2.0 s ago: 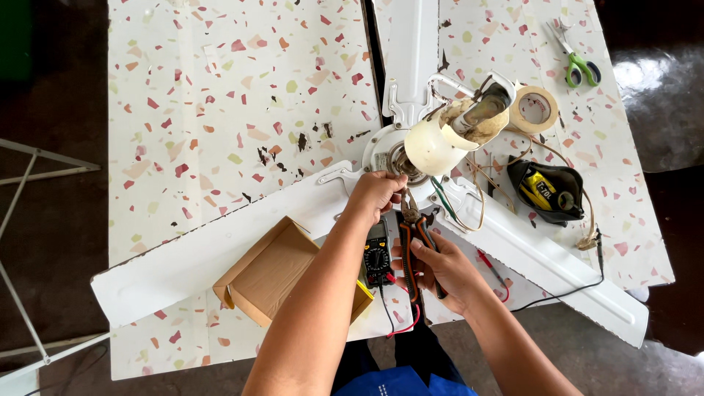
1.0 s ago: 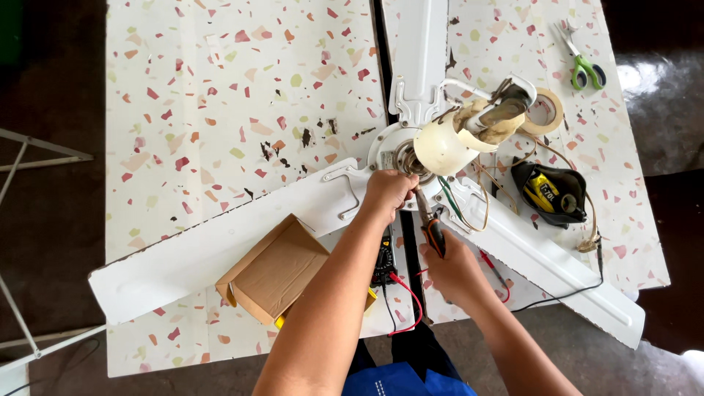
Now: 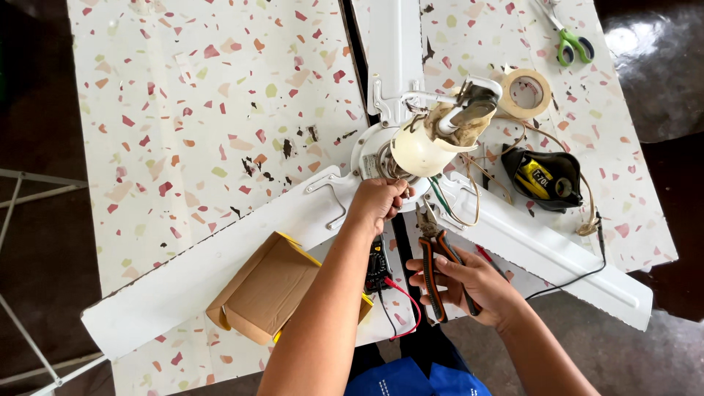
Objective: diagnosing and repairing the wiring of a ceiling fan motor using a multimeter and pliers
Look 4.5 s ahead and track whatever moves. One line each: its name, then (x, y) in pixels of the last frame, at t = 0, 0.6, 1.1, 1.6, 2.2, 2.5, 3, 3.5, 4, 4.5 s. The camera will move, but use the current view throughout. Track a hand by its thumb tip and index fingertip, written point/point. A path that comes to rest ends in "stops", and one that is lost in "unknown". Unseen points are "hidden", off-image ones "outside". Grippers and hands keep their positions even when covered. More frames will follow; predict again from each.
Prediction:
orange and black pliers: (433, 242) (422, 235) (422, 233) (419, 232) (417, 231) (418, 232) (416, 231) (422, 232) stops
right hand: (438, 261)/(420, 251) (428, 252)/(410, 243) (425, 244)/(410, 244) (428, 244)/(408, 241) (423, 245)/(402, 238) (425, 244)/(403, 238) (419, 246)/(405, 240) (423, 250)/(415, 236) (430, 248)/(415, 237) (427, 244)/(414, 245)

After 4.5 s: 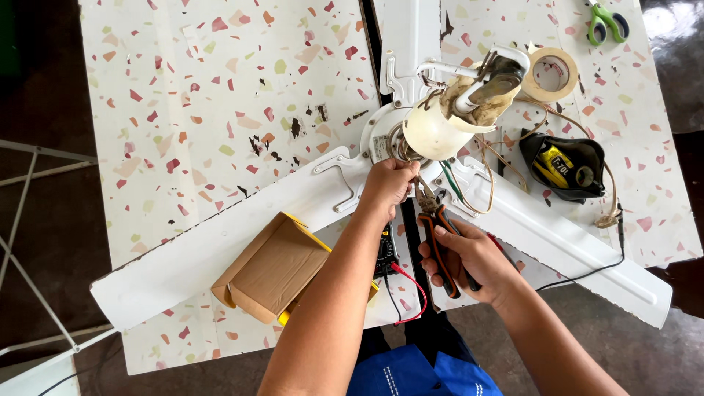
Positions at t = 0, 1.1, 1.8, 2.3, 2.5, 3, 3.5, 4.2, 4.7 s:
orange and black pliers: (433, 219) (438, 224) (466, 283) (473, 271) (473, 268) (476, 260) (482, 272) (488, 257) (500, 250)
left hand: (414, 163)/(413, 172) (423, 168)/(425, 173) (405, 152)/(402, 158) (411, 163)/(407, 163) (407, 167)/(407, 163) (403, 170)/(407, 164) (408, 166)/(405, 168) (407, 163)/(407, 164) (409, 165)/(407, 161)
right hand: (436, 231)/(422, 232) (439, 236)/(427, 238) (463, 295)/(452, 293) (468, 284)/(459, 282) (468, 280)/(460, 281) (470, 272)/(461, 273) (485, 282)/(466, 272) (478, 276)/(492, 245) (414, 180)/(419, 166)

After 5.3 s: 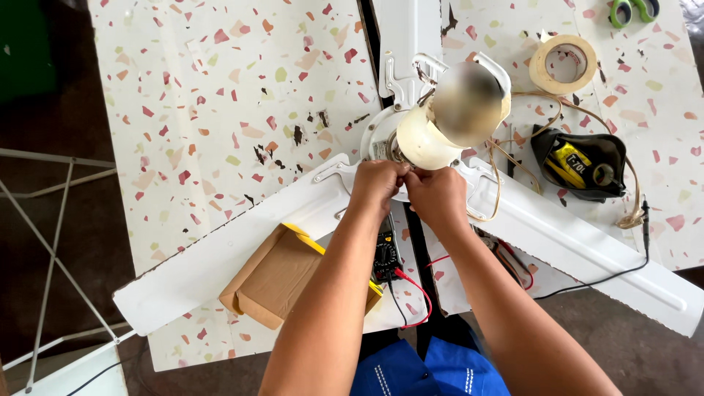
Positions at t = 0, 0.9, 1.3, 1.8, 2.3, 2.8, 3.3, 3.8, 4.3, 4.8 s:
left hand: (406, 167)/(407, 173) (401, 158)/(404, 164) (409, 166)/(407, 170) (413, 169)/(409, 173) (408, 157)/(409, 162) (395, 135)/(407, 151) (416, 172)/(417, 173) (412, 172)/(417, 172) (414, 173)/(416, 171) (420, 172)/(418, 172)
right hand: (410, 175)/(409, 182) (409, 210)/(401, 218) (409, 176)/(415, 170) (415, 177)/(414, 179) (408, 170)/(402, 180) (423, 237)/(411, 232) (470, 252)/(468, 246) (453, 240)/(451, 237) (423, 195)/(421, 190) (428, 193)/(425, 187)

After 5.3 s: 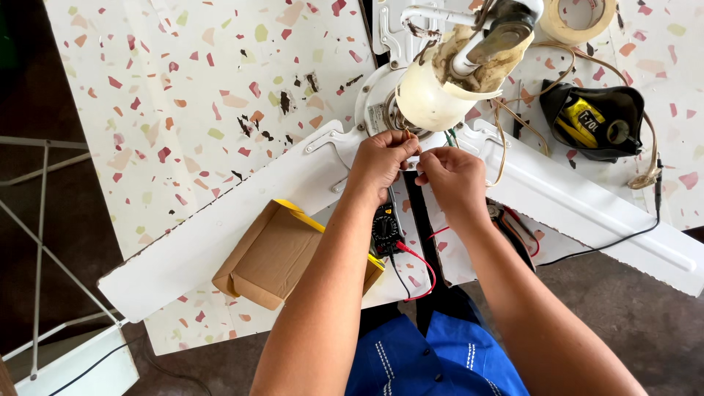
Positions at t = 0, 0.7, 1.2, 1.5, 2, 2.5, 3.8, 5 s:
left hand: (418, 138)/(416, 138) (410, 134)/(416, 137) (411, 135)/(411, 136) (411, 137)/(413, 135) (413, 137)/(412, 135) (417, 136)/(414, 137) (320, 335)/(321, 339) (406, 176)/(409, 174)
right hand: (425, 157)/(418, 158) (451, 157)/(450, 160) (466, 228)/(464, 214) (434, 167)/(429, 159) (423, 151)/(418, 150) (430, 150)/(416, 154) (325, 282)/(322, 281) (462, 202)/(461, 191)

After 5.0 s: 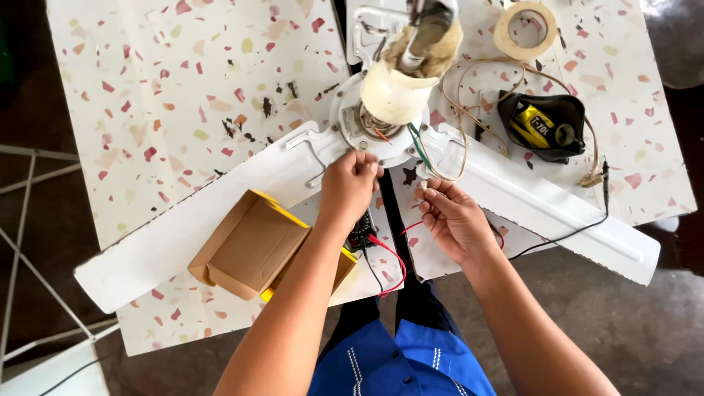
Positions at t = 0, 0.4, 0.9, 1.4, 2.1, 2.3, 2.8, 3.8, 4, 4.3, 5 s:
orange and black pliers: (479, 223) (479, 223) (479, 223) (479, 223) (479, 223) (479, 223) (475, 226) (467, 230) (467, 225) (470, 227) (407, 192)
small white wire connector: (424, 185) (422, 164) (401, 139) (397, 136) (395, 136) (394, 136) (392, 135) hidden hidden hidden hidden
left hand: (375, 167)/(378, 166) (383, 132)/(383, 135) (386, 131)/(384, 133) stops
right hand: (427, 193)/(427, 184) (428, 167)/(422, 158) (410, 139)/(406, 137) (405, 141)/(403, 134) (401, 140)/(399, 136) (402, 138)/(398, 138) (402, 135)/(400, 134) (463, 244)/(485, 219) (465, 244)/(485, 216) (470, 247)/(485, 224) (396, 205)/(395, 212)

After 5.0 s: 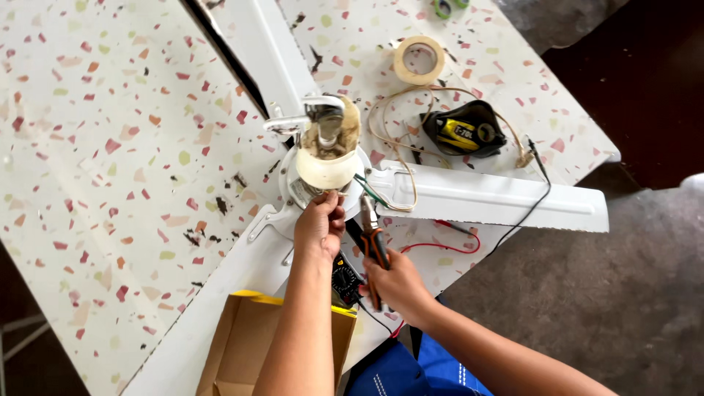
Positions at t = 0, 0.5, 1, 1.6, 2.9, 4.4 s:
orange and black pliers: (373, 239) (357, 235) (359, 234) (360, 226) (362, 229) (389, 249)
right hand: (366, 260)/(368, 265) (349, 252)/(354, 261) (352, 252)/(358, 254) (353, 247)/(362, 243) (360, 256)/(365, 254) (386, 275)/(386, 265)

